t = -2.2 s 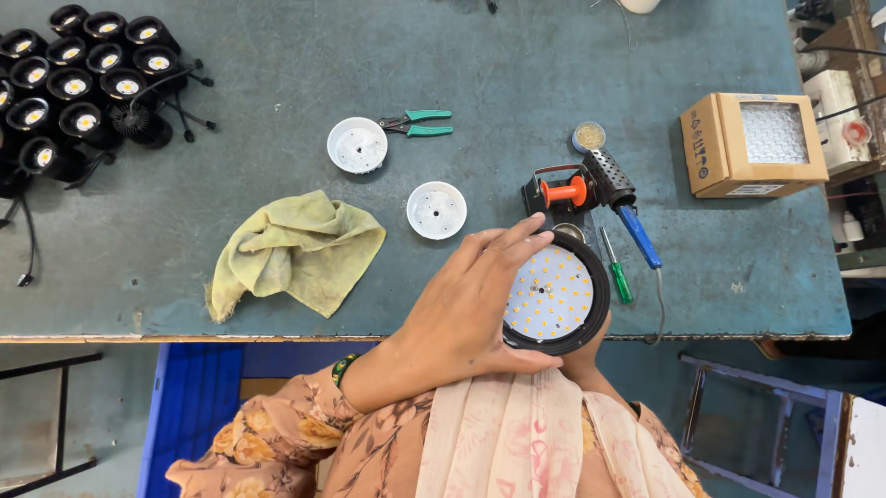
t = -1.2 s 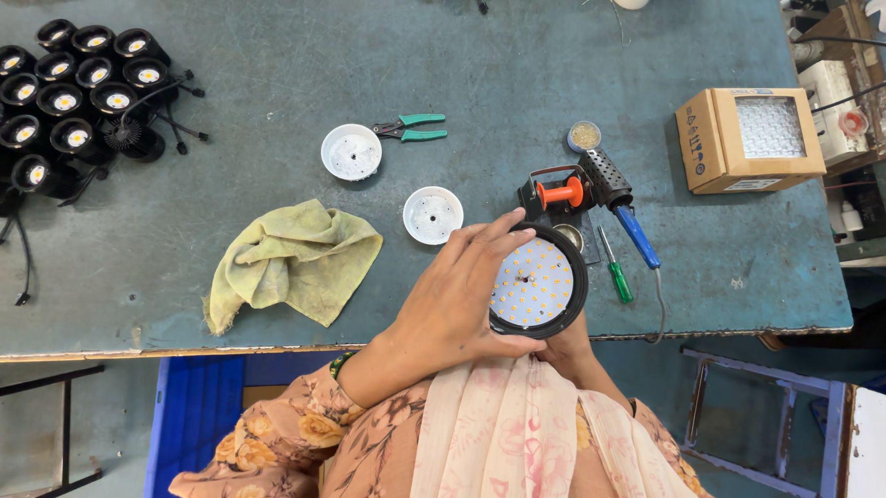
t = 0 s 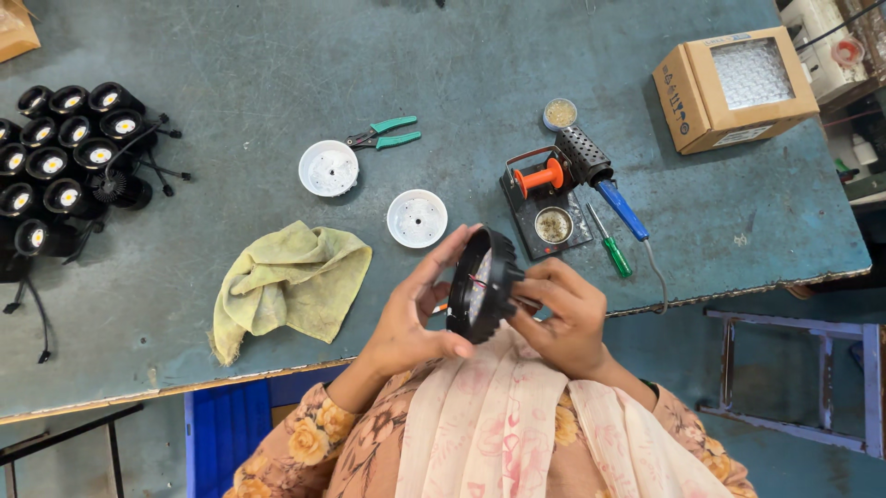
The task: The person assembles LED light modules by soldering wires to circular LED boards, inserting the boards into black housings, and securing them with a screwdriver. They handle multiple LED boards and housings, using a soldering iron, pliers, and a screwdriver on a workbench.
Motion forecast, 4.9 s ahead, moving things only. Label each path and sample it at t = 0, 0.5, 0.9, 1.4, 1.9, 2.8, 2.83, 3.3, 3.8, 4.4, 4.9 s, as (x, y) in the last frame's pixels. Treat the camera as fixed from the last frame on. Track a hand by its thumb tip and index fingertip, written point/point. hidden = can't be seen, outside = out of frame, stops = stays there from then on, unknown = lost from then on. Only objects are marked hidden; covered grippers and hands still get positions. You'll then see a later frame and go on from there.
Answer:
black round LED housing with wires: (482, 285) (503, 277) (501, 271) (501, 271) (500, 265) (484, 259) (484, 259) (480, 273) (478, 272) (495, 293) (520, 301)
left hand: (471, 357)/(465, 229) (507, 349)/(497, 250) (493, 285)/(477, 248) (499, 269)/(490, 259) (495, 258)/(493, 257) (474, 247)/(480, 253) (473, 249)/(479, 254) (472, 274)/(479, 267) (470, 274)/(470, 271) (493, 292)/(488, 285) (510, 303)/(508, 291)
right hand: (509, 303)/(516, 287) (588, 292)/(519, 275) (550, 258)/(509, 261) (544, 261)/(511, 260) (537, 252)/(510, 228) (504, 279)/(510, 272) (503, 279)/(510, 272) (502, 286)/(504, 291) (501, 287)/(500, 289) (514, 293)/(502, 295) (538, 312)/(536, 293)

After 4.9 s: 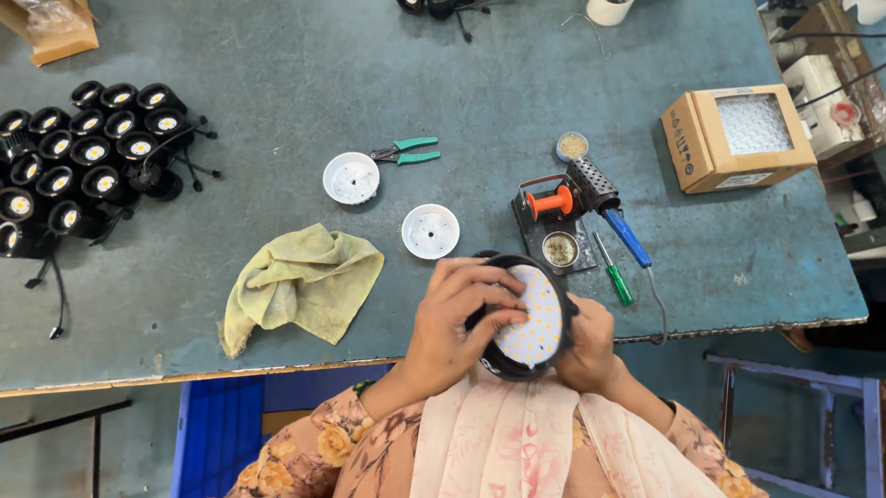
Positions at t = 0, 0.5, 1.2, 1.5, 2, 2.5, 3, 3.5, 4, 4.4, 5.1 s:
black round LED housing with wires: (523, 317) (539, 333) (545, 315) (549, 314) (514, 283) (512, 264) (476, 260) (435, 263) (433, 293) (445, 301) (445, 304)
yellow cloth: (300, 285) (300, 285) (300, 285) (300, 285) (300, 285) (300, 285) (300, 285) (352, 307) (332, 302) (334, 303) (310, 309)
left hand: (514, 316)/(514, 304) (529, 330)/(530, 320) (528, 320)/(533, 311) (538, 321)/(535, 304) (509, 284)/(505, 274) (505, 268)/(501, 258) (369, 245)/(365, 226) (418, 280)/(412, 272) (376, 275)/(368, 269) (422, 306)/(418, 285) (435, 308)/(431, 289)
right hand: (540, 331)/(540, 312) (560, 319)/(538, 305) (569, 326)/(562, 298) (578, 300)/(553, 291) (546, 299)/(536, 284) (532, 270)/(518, 270) (503, 250)/(485, 242) (442, 268)/(443, 241) (443, 293)/(435, 279) (457, 316)/(455, 298) (480, 341)/(477, 320)

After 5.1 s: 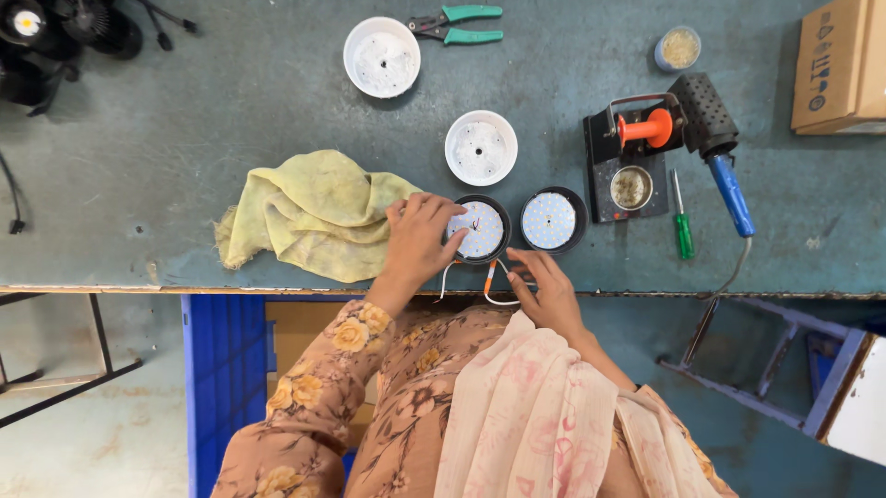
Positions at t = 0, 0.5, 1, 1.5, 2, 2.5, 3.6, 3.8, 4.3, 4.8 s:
black round LED housing with wires: (476, 230) (474, 231) (468, 230) (493, 226) (496, 227) stops
blue-handled soldering iron: (724, 178) (724, 178) (730, 179) (770, 215) (663, 297) (592, 290) (577, 277) (577, 277) (577, 277) (568, 280)
left hand: (464, 232)/(462, 210) (475, 232)/(469, 221) (466, 233)/(466, 226) (495, 230)/(494, 223) (494, 232)/(493, 226) (490, 236)/(490, 228) stops
right hand: (510, 275)/(510, 251) (606, 229)/(626, 211) (722, 165)/(734, 163) (767, 211)/(778, 210) (660, 304)/(671, 297) (581, 299)/(598, 290) (568, 285)/(583, 273) (568, 285)/(583, 274) (565, 284)/(582, 273) (557, 286)/(572, 274)

